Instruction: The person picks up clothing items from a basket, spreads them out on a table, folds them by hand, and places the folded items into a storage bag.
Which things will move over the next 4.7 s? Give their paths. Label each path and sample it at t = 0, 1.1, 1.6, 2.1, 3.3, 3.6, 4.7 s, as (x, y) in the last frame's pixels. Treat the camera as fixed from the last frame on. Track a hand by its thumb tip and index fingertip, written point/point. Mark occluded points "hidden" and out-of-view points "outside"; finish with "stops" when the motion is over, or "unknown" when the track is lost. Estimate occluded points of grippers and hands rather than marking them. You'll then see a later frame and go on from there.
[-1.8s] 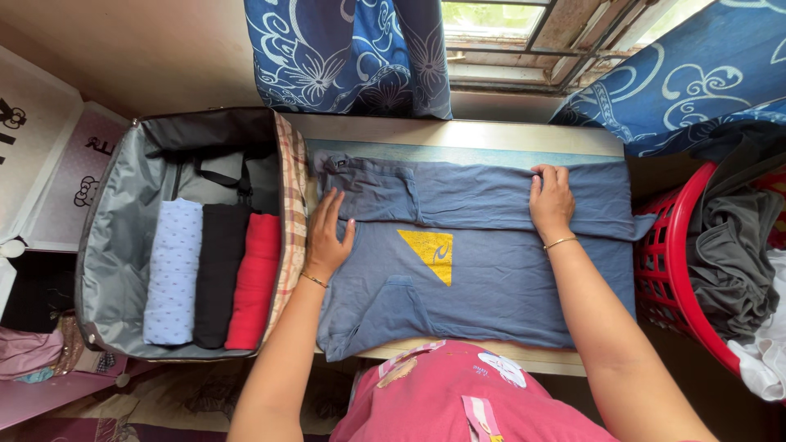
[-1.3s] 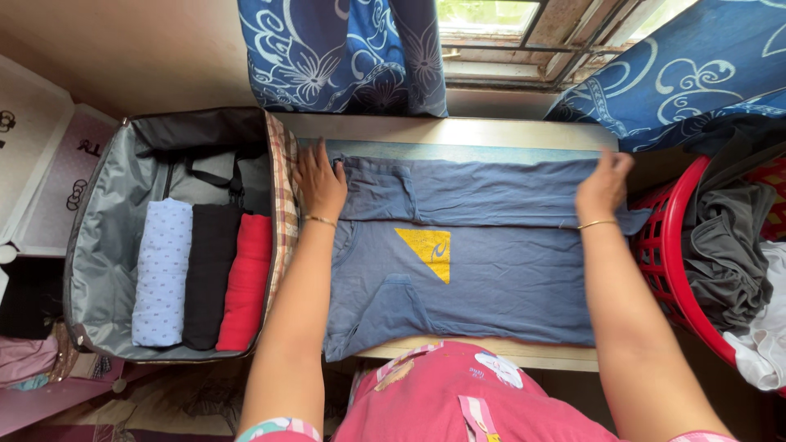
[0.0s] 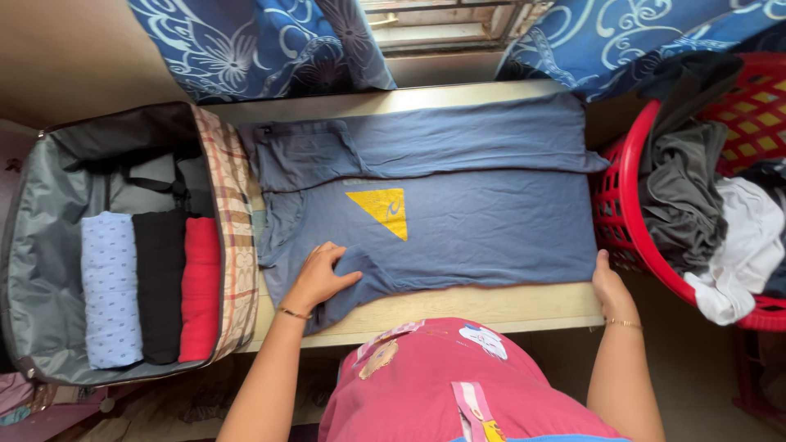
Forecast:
blue T-shirt with yellow triangle print: (432, 203) (450, 202) (445, 178) (430, 173) (398, 156) (387, 162) (417, 180)
left hand: (362, 275)/(349, 258) (326, 270)/(327, 241) (339, 142)/(325, 127) (294, 186)/(291, 173) (329, 207)/(262, 175) (246, 173)/(289, 170) (276, 183)/(255, 164)
right hand: (600, 250)/(588, 266) (641, 249)/(658, 245) (640, 132)/(640, 125) (566, 160)/(585, 151) (286, 80)/(292, 72) (277, 102)/(272, 91) (358, 196)/(370, 164)

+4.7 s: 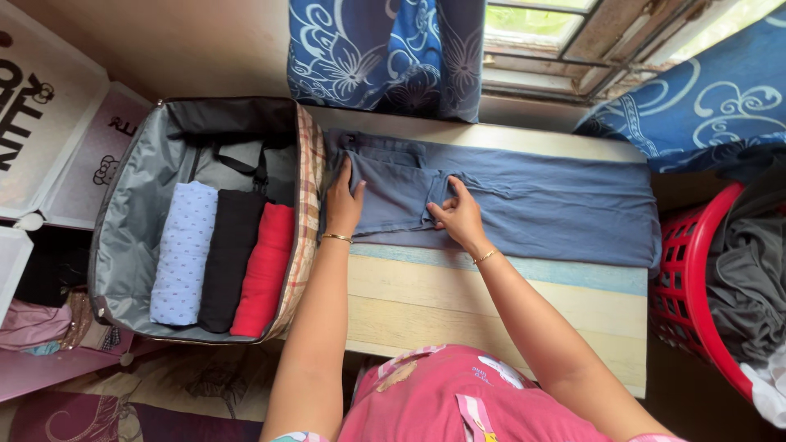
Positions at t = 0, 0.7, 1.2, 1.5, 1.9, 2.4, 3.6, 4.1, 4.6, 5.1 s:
blue T-shirt with yellow triangle print: (491, 203) (502, 197) (502, 196) (500, 195) (503, 194) (498, 196) (505, 217) (469, 211) (461, 211) (455, 212)
left hand: (359, 178)/(345, 156) (450, 245)/(453, 233) (453, 243)/(453, 238) (453, 243)/(454, 237) (454, 243)/(453, 237) (452, 244)/(460, 237) (420, 187)/(474, 189) (409, 189)/(413, 182) (398, 149)/(381, 147) (381, 133)/(367, 142)
right hand: (432, 205)/(448, 178) (639, 260)/(665, 259) (668, 253)/(674, 240) (661, 280)/(680, 263) (662, 259)/(663, 248) (667, 249)/(671, 244) (530, 242)/(532, 232) (554, 191)/(549, 172) (540, 168)/(542, 168) (538, 176)/(544, 172)

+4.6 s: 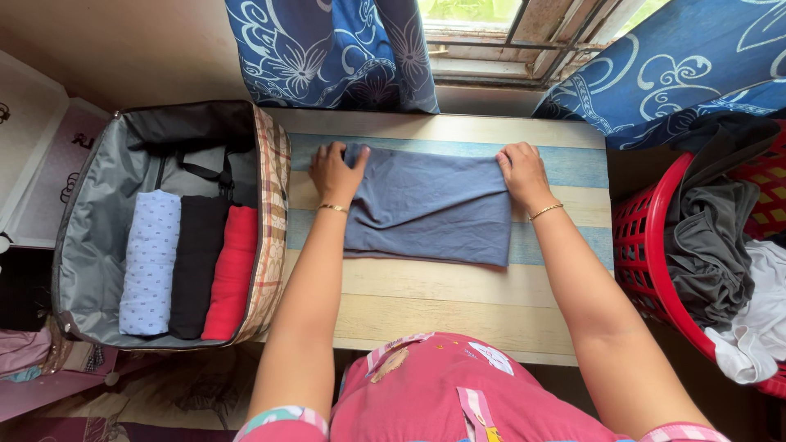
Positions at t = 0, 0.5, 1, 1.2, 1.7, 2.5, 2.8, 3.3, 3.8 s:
blue T-shirt with yellow triangle print: (427, 205) (422, 206) (423, 208) (425, 207) (412, 209) (419, 209) (418, 208) (419, 207) (427, 207)
left hand: (361, 150)/(344, 150) (344, 137)/(332, 147) (362, 160)/(358, 158) (359, 155)/(359, 151) (368, 167)/(374, 155) (489, 221)/(486, 193) (392, 180)/(376, 151) (369, 177)/(357, 150) (355, 193)/(327, 179)
right hand: (498, 157)/(500, 157) (495, 165)/(500, 159) (344, 256)/(346, 232) (339, 243)/(337, 233) (434, 198)/(432, 195) (489, 155)/(492, 153) (462, 190)/(474, 164) (469, 191)/(484, 163) (501, 221)/(523, 203)

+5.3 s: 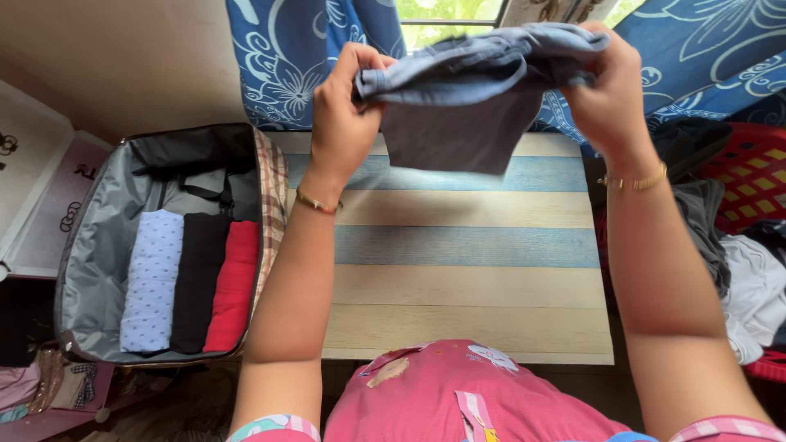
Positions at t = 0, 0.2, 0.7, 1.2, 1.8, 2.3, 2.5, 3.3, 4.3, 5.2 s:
blue T-shirt with yellow triangle print: (467, 92) (471, 172) (442, 236) (448, 223) (447, 225) (448, 234) (449, 232) (446, 227) (444, 217) (447, 233)
left hand: (391, 96)/(380, 75) (393, 204)/(391, 193) (390, 316)/(401, 302) (409, 249)/(397, 251) (408, 287)/(421, 265) (412, 271)/(402, 270) (417, 246)/(406, 254) (415, 272)/(420, 242) (437, 235)/(429, 211) (446, 206)/(435, 211)
right hand: (547, 65)/(549, 50) (529, 186)/(530, 175) (484, 322)/(476, 304) (483, 263)/(489, 266) (473, 290)/(459, 266) (467, 288)/(467, 273) (470, 265)/(473, 266) (463, 280)/(463, 245) (447, 244)/(451, 213) (450, 226)/(458, 217)

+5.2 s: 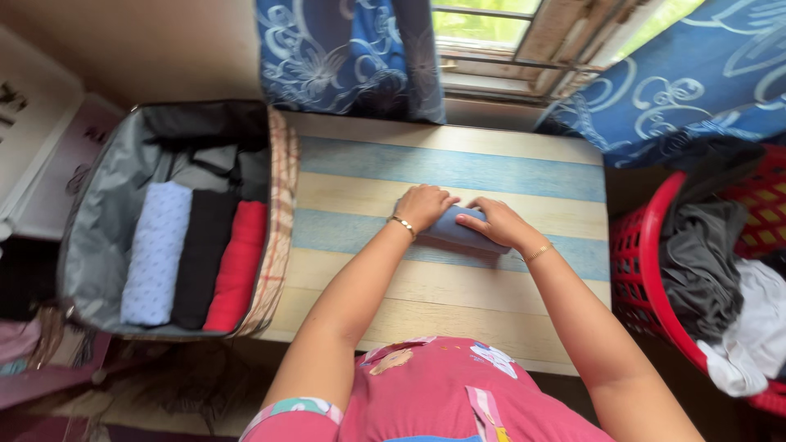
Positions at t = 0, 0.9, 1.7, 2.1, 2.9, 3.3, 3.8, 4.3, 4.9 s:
blue T-shirt with yellow triangle print: (457, 227) (280, 173) (94, 216) (104, 216) (93, 227) (96, 246) (90, 228) (81, 232) (93, 214)
left hand: (459, 200)/(447, 204) (294, 200)/(256, 175) (111, 208)/(76, 221) (100, 216)/(92, 227) (46, 248)/(47, 233) (49, 250)/(47, 235) (72, 244)/(66, 234) (172, 215)/(116, 200) (291, 182)/(290, 176)
right hand: (461, 221)/(470, 212) (286, 147)/(287, 128) (102, 176)/(74, 167) (115, 184)/(104, 172) (105, 297)/(96, 277) (98, 259)/(77, 228) (139, 189)/(129, 164) (272, 191)/(278, 160) (344, 212)/(338, 194)

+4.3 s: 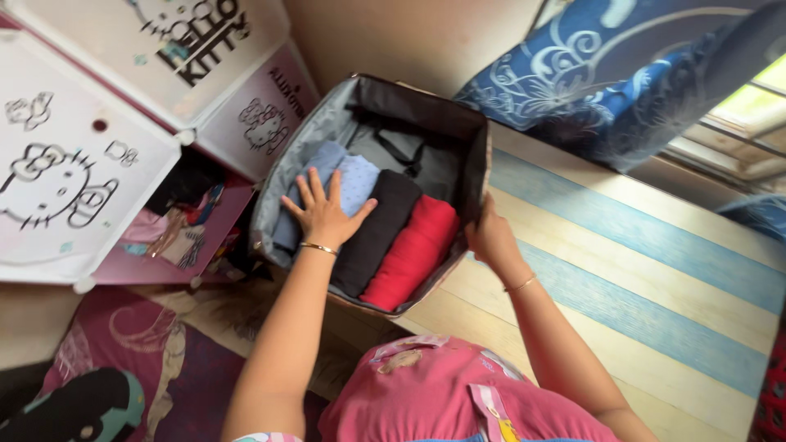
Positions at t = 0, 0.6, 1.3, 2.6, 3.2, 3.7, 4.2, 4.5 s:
blue T-shirt with yellow triangle print: (307, 190) (372, 204) stops
dark gray garment: hidden outside outside outside (730, 320) (721, 313) (688, 306) (715, 309)
left hand: (374, 202)/(332, 168) (513, 227)/(512, 221) (607, 339)/(621, 318) (649, 370)/(653, 357) (616, 312)/(588, 291) (659, 374)/(638, 331) (611, 318)/(606, 322) (609, 282)/(621, 292)
right hand: (472, 219)/(487, 191) (544, 276)/(547, 256) outside outside (707, 383)/(700, 353) (677, 328)/(685, 304) (626, 361)/(643, 344) (648, 348)/(641, 337)

